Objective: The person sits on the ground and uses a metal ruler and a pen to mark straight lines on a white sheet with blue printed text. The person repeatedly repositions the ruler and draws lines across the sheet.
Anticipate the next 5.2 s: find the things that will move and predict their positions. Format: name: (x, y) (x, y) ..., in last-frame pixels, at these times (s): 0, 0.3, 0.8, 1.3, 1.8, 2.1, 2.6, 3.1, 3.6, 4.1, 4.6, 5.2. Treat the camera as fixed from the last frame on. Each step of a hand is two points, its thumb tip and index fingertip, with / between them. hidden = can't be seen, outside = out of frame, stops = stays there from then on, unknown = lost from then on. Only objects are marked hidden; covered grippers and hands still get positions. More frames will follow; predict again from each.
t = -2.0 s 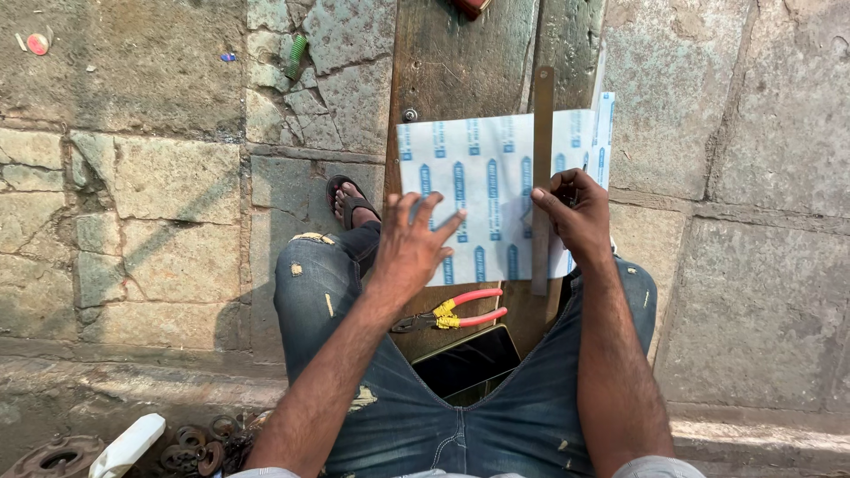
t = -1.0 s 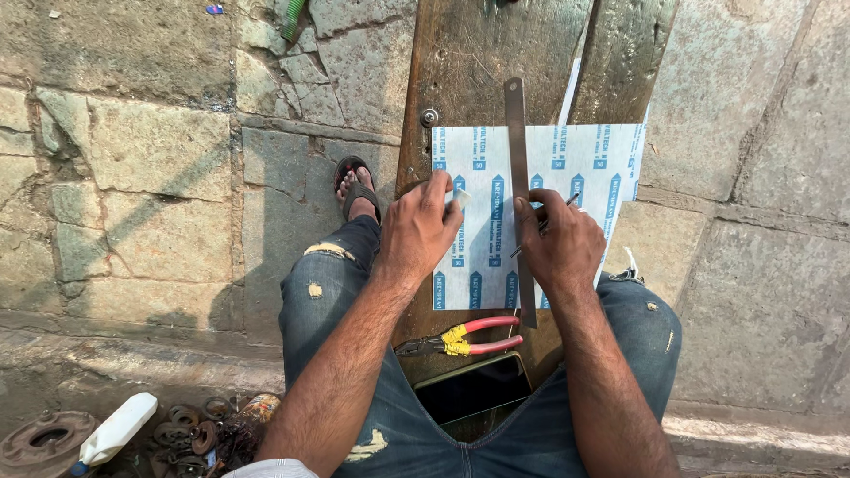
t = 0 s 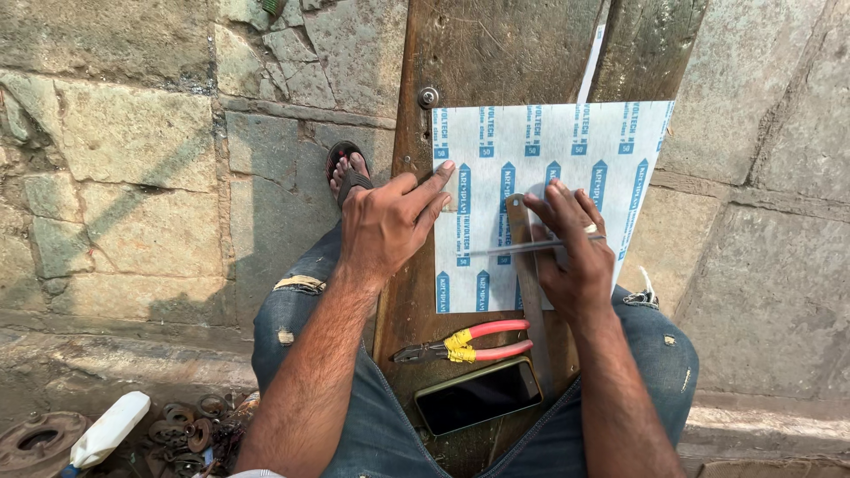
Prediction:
clear ballpoint pen: (523, 247) (532, 245) (536, 241) (556, 260) (516, 214) (496, 206) stops
small translucent template strip: (448, 190) (441, 180) (449, 169) (449, 149) (447, 139) hidden hidden hidden hidden hidden hidden hidden
left hand: (448, 201)/(450, 166) (437, 184)/(439, 155) (450, 178)/(451, 153) (451, 150)/(450, 134) (450, 145)/(451, 122) (451, 146)/(449, 123) (453, 144)/(450, 121) (451, 145)/(449, 119) stops
right hand: (536, 229)/(543, 188) (519, 238)/(529, 199) (522, 229)/(534, 205) (544, 223)/(548, 217) (489, 176)/(498, 175) (470, 181)/(476, 160) (470, 184)/(461, 155) stops

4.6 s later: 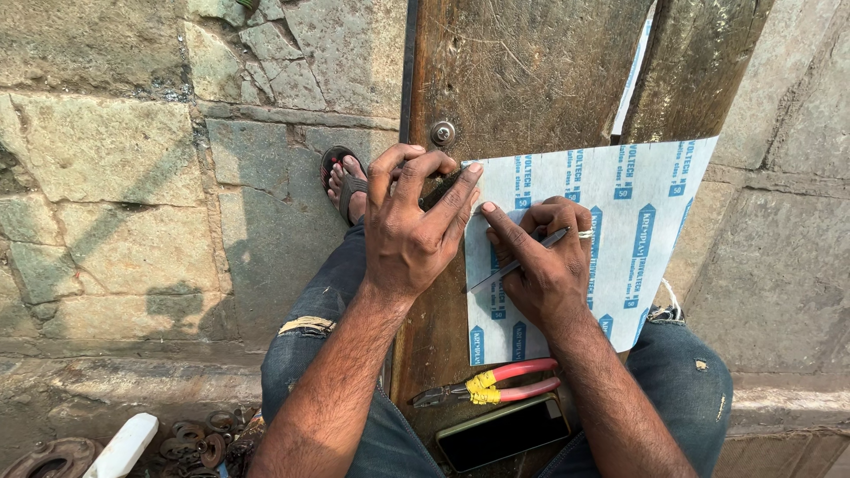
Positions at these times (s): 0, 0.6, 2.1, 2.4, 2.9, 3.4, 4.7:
clear ballpoint pen: (519, 259) (521, 258) (548, 273) (592, 287) (525, 261) (516, 265) (518, 262)
right hand: (499, 234)/(487, 209) (499, 233)/(489, 208) (517, 237)/(521, 213) (578, 258)/(564, 219) (485, 228)/(502, 227) (481, 229)/(497, 237) (480, 223)/(497, 232)

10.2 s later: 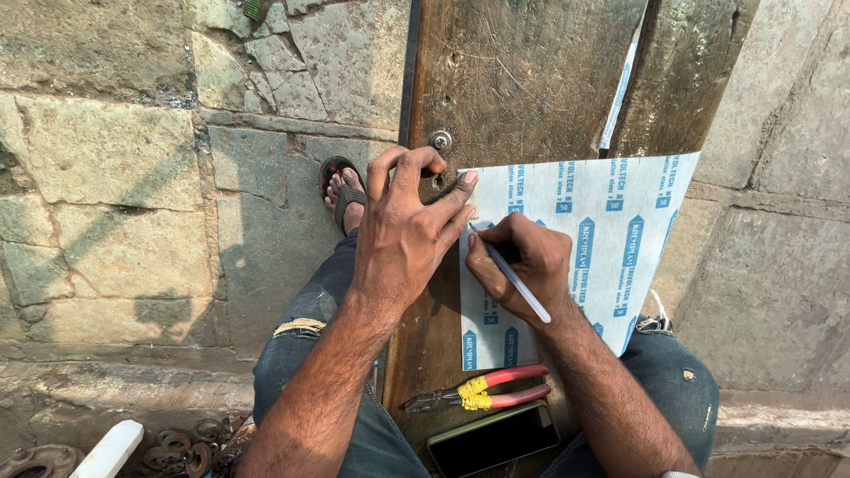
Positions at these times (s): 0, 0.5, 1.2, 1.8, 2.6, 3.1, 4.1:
white sheet with blue print: (566, 259) (566, 259) (566, 259) (562, 269) (530, 261) (513, 249) (531, 273)
metal ruler: hidden hidden hidden (543, 356) (476, 337) (543, 335) (577, 368)
clear ballpoint pen: (510, 274) (507, 275) (506, 274) hidden hidden hidden (566, 272)
small translucent template strip: hidden hidden hidden (462, 200) (371, 203) (338, 206) (515, 214)
left hand: (469, 216)/(472, 182) (469, 216)/(472, 181) (469, 216)/(472, 181) (461, 214)/(460, 181) (378, 219)/(381, 214) (344, 218)/(341, 220) (508, 221)/(484, 223)
right hand: (472, 237)/(493, 242) (473, 236)/(492, 243) (473, 234)/(488, 243) (530, 290)/(553, 236) (428, 282)/(446, 225) (515, 239)/(494, 206) (534, 267)/(557, 236)

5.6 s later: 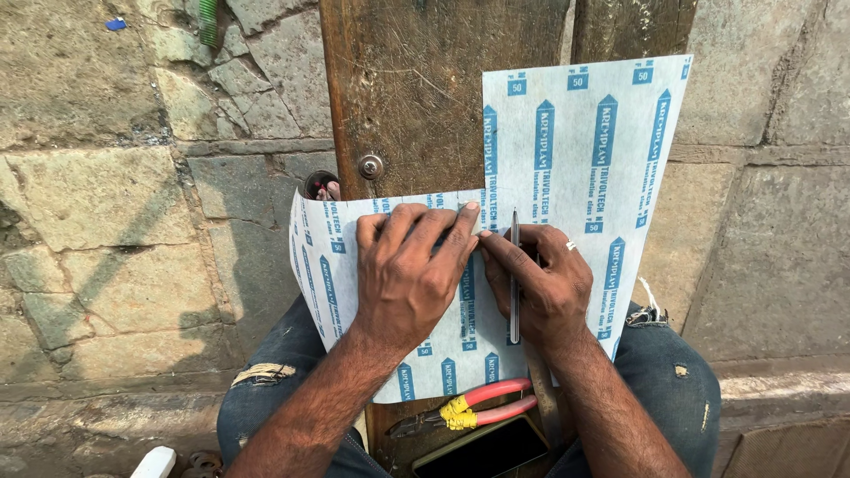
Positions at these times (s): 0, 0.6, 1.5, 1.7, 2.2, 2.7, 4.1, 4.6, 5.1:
clear ballpoint pen: (514, 276) (514, 277) (515, 276) (514, 276) (515, 274) (515, 274) (533, 304) stops
right hand: (486, 255)/(486, 236) (485, 254)/(488, 233) (487, 251)/(492, 230) (488, 251)/(492, 229) (491, 251)/(494, 228) (492, 251)/(493, 229) (490, 266)/(508, 268) stops

